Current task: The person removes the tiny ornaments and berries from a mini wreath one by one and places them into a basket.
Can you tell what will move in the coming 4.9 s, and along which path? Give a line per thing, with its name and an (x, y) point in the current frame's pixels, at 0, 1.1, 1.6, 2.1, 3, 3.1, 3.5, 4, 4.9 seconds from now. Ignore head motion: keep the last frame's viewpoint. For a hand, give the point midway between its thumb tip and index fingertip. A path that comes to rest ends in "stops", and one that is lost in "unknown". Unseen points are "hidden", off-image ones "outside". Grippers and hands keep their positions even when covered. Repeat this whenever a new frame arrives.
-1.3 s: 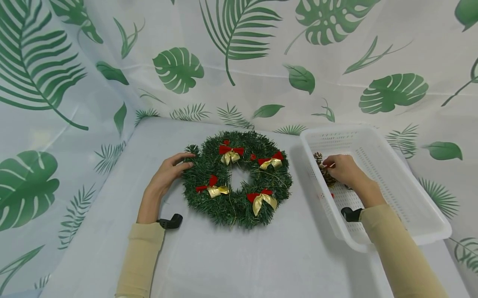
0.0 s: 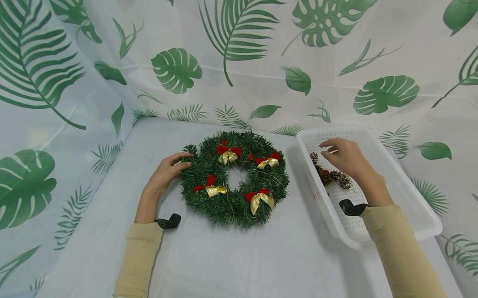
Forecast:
right hand: (328, 149) (301, 142) (288, 144) (274, 147) (256, 157) stops

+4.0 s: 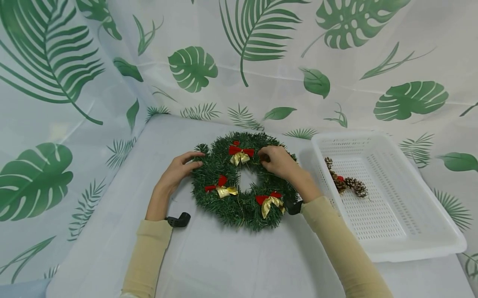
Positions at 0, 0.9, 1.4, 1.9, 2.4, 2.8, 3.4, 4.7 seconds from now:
small red berry ornament: (263, 158) (264, 156) (268, 155) (273, 153) (278, 152) (282, 149) (290, 146) (317, 147)
right hand: (267, 159) (268, 159) (273, 157) (278, 154) (283, 152) (287, 149) (295, 148) (321, 148)

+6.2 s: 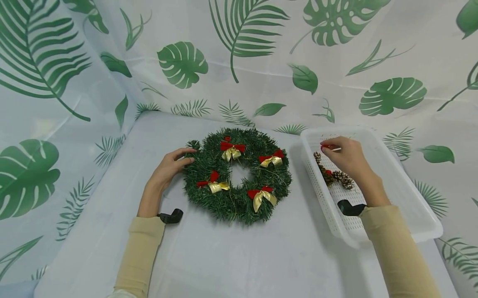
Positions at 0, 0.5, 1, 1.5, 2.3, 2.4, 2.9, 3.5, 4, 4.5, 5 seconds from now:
small red berry ornament: (325, 147) (330, 154) (331, 160) (329, 164) stops
right hand: (329, 147) (334, 154) (335, 159) (334, 163) (332, 165) (332, 165) (333, 165) (333, 161) (329, 157) (327, 154) (320, 149)

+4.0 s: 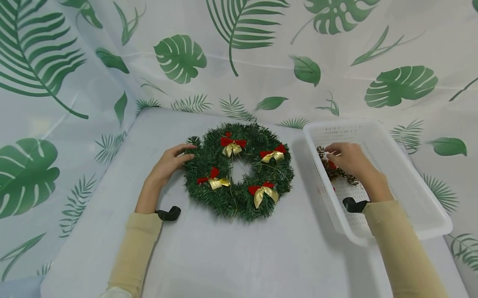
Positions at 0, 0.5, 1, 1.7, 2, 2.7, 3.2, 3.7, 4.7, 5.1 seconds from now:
right hand: (333, 152) (330, 149) (323, 144) (313, 142) (305, 143) (288, 142) (275, 141) (264, 140) (246, 135) (240, 133)

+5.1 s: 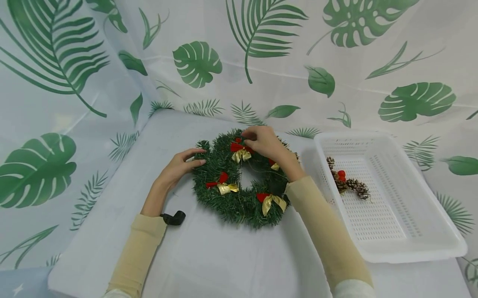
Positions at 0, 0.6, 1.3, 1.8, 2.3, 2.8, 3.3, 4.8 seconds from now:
small red berry ornament: (239, 140) (239, 139) (239, 139) (239, 139) (243, 137) (247, 135) (253, 135) (280, 137)
right hand: (251, 139) (246, 139) (245, 139) (245, 139) (248, 139) (253, 137) (259, 136) (285, 139)

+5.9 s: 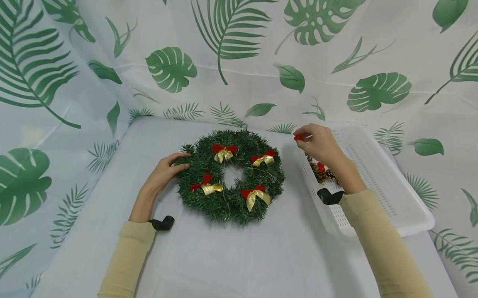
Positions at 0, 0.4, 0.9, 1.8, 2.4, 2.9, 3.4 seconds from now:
small red berry ornament: (298, 137) (311, 141) (323, 146) (329, 158) (327, 164) (327, 166) (329, 169)
right hand: (304, 138) (317, 141) (328, 148) (334, 158) stops

